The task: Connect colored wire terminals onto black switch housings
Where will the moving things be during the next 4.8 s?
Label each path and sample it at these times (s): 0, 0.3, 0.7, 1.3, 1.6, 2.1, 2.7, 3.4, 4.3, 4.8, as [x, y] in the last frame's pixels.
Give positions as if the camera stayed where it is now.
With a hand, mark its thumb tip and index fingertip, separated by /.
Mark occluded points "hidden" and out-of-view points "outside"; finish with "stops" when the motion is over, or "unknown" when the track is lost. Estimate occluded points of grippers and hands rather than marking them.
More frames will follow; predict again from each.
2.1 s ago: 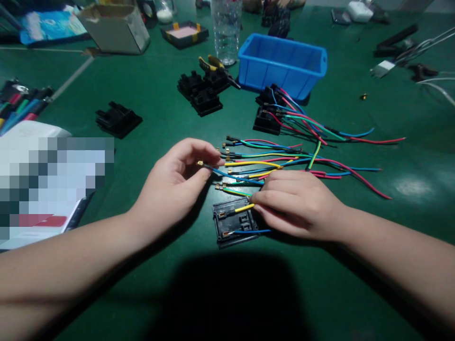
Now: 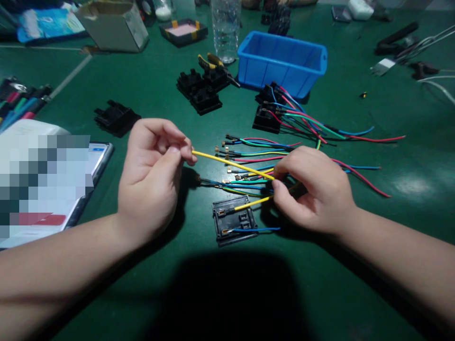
left hand: [191, 152]/[183, 139] [192, 152]/[183, 137] [192, 153]/[183, 138] [192, 152]/[183, 135] [192, 152]/[183, 136] [191, 151]/[182, 136] [194, 152]/[183, 137] [194, 152]/[184, 137] [206, 161]/[196, 141] [206, 158]/[195, 139]
right hand: [275, 184]/[275, 188] [279, 187]/[275, 189] [281, 186]/[278, 189] [282, 181]/[282, 183] [282, 182]/[281, 182] [282, 180]/[282, 181] [280, 180]/[281, 182] [281, 177]/[284, 178] [270, 176]/[261, 170] [274, 174]/[268, 176]

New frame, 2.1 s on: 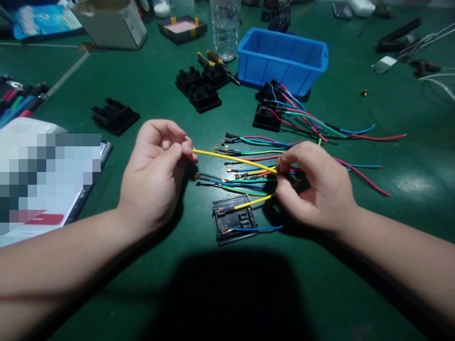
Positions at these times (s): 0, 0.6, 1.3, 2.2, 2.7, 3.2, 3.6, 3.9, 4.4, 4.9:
yellow wire with terminal: [239, 160] [238, 160] [240, 159] [246, 161] [243, 157] [247, 158] [252, 163] [259, 170] [259, 174] [259, 174]
left hand: [190, 150]/[181, 134] [193, 151]/[182, 135] [193, 151]/[182, 135] [206, 160]/[195, 139] [206, 156]/[194, 137] [210, 154]/[192, 143] [215, 163]/[201, 154] [224, 172]/[215, 165] [221, 171]/[221, 163] [218, 176]/[219, 167]
right hand: [282, 179]/[282, 180] [281, 179]/[282, 181] [281, 176]/[284, 177] [270, 175]/[261, 169] [274, 172]/[268, 175] [276, 172]/[272, 176] [271, 173]/[272, 178] [271, 176]/[274, 182] [272, 177]/[275, 186] [272, 178]/[276, 186]

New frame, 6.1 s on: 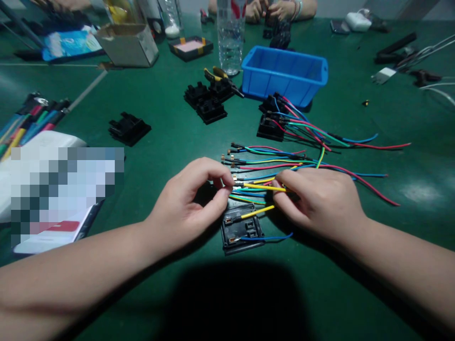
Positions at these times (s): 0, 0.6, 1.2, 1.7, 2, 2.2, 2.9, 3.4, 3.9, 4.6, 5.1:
yellow wire with terminal: [270, 189] [269, 189] [269, 199] [261, 204] [261, 204] [262, 202] [263, 201] [264, 201] [272, 201] hidden hidden
left hand: [225, 190]/[233, 187] [223, 190]/[231, 192] [233, 202]/[241, 207] [236, 207]/[245, 213] [245, 217]/[246, 206] [246, 223]/[249, 205] [241, 210]/[246, 201] [236, 203]/[242, 202] [240, 209]/[246, 211] [242, 212]/[249, 213] [231, 207]/[246, 214]
right hand: [276, 188]/[281, 192] [278, 187]/[280, 190] [272, 195]/[278, 201] [271, 210]/[263, 202] [272, 209]/[264, 201] [273, 207]/[263, 201] [272, 205]/[264, 204] [270, 203]/[267, 208] [272, 210]/[257, 210] [270, 217]/[260, 213] [270, 216]/[263, 217]

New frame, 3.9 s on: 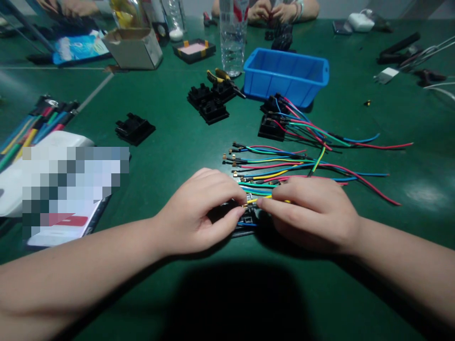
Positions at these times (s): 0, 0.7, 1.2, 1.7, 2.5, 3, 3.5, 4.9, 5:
yellow wire with terminal: [272, 199] hidden hidden hidden [281, 206] [280, 206] hidden hidden hidden
left hand: [241, 207]/[247, 208] [243, 210]/[249, 211] [232, 205]/[246, 212] [231, 205]/[245, 216] [230, 204]/[246, 218] [230, 203]/[244, 217] [230, 202]/[244, 217] [229, 207]/[249, 213] [230, 212]/[249, 214]
right hand: [272, 207]/[258, 208] [270, 214]/[260, 211] [269, 213]/[263, 215] [267, 213]/[263, 215] [267, 212]/[263, 215] [266, 215]/[259, 216] [270, 214]/[260, 216] [268, 215]/[257, 218] [268, 216]/[256, 217]

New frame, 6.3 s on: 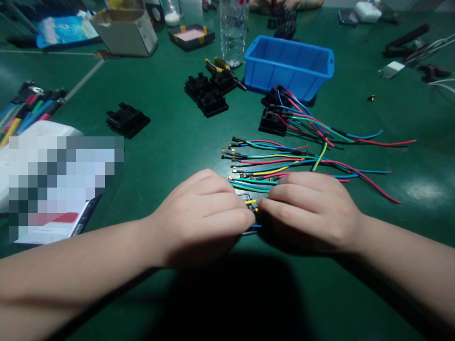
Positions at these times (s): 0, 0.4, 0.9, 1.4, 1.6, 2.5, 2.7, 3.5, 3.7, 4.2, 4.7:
yellow wire with terminal: [258, 209] [262, 208] [267, 207] stops
black switch housing: [245, 225] [244, 226] [246, 224] [244, 224] [242, 222] [237, 216] [238, 214] [239, 214] [240, 212] [240, 216] [240, 216]
left hand: [239, 220]/[247, 228] [240, 224]/[244, 230] [238, 222]/[250, 226] [235, 217]/[248, 225] [232, 213]/[249, 222] [257, 234]/[246, 199] [253, 227]/[244, 201] [254, 228]/[237, 207] [252, 216]/[237, 201] [236, 182]/[241, 175] [227, 175]/[228, 174]
right hand: [270, 211]/[260, 209] [268, 211]/[259, 212] [278, 191]/[265, 180] [265, 192]/[264, 184] [265, 191]/[265, 185] [267, 187]/[262, 184] [267, 188]/[261, 187] [266, 188]/[257, 176] [266, 187]/[255, 177] [265, 187]/[254, 178] [267, 187]/[256, 182]

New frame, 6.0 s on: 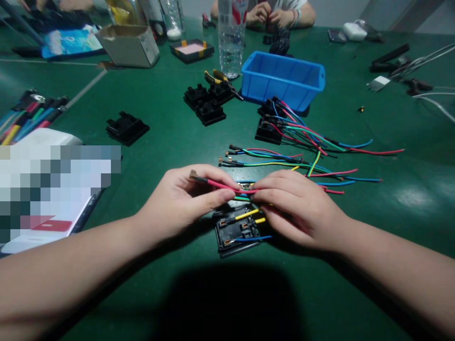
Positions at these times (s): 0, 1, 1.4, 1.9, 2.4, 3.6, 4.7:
red wire with terminal: [252, 192] [222, 185] [152, 166] [140, 196] hidden [254, 201] [267, 219]
left hand: [239, 191]/[233, 189] [218, 176]/[228, 183] [175, 167]/[202, 180] [213, 200]/[228, 203] unknown
right hand: [264, 209]/[251, 206] [262, 213]/[247, 207] [262, 210]/[247, 199] [263, 210]/[245, 199] [269, 198]/[258, 195] [270, 210]/[268, 221] [267, 227]/[264, 227]

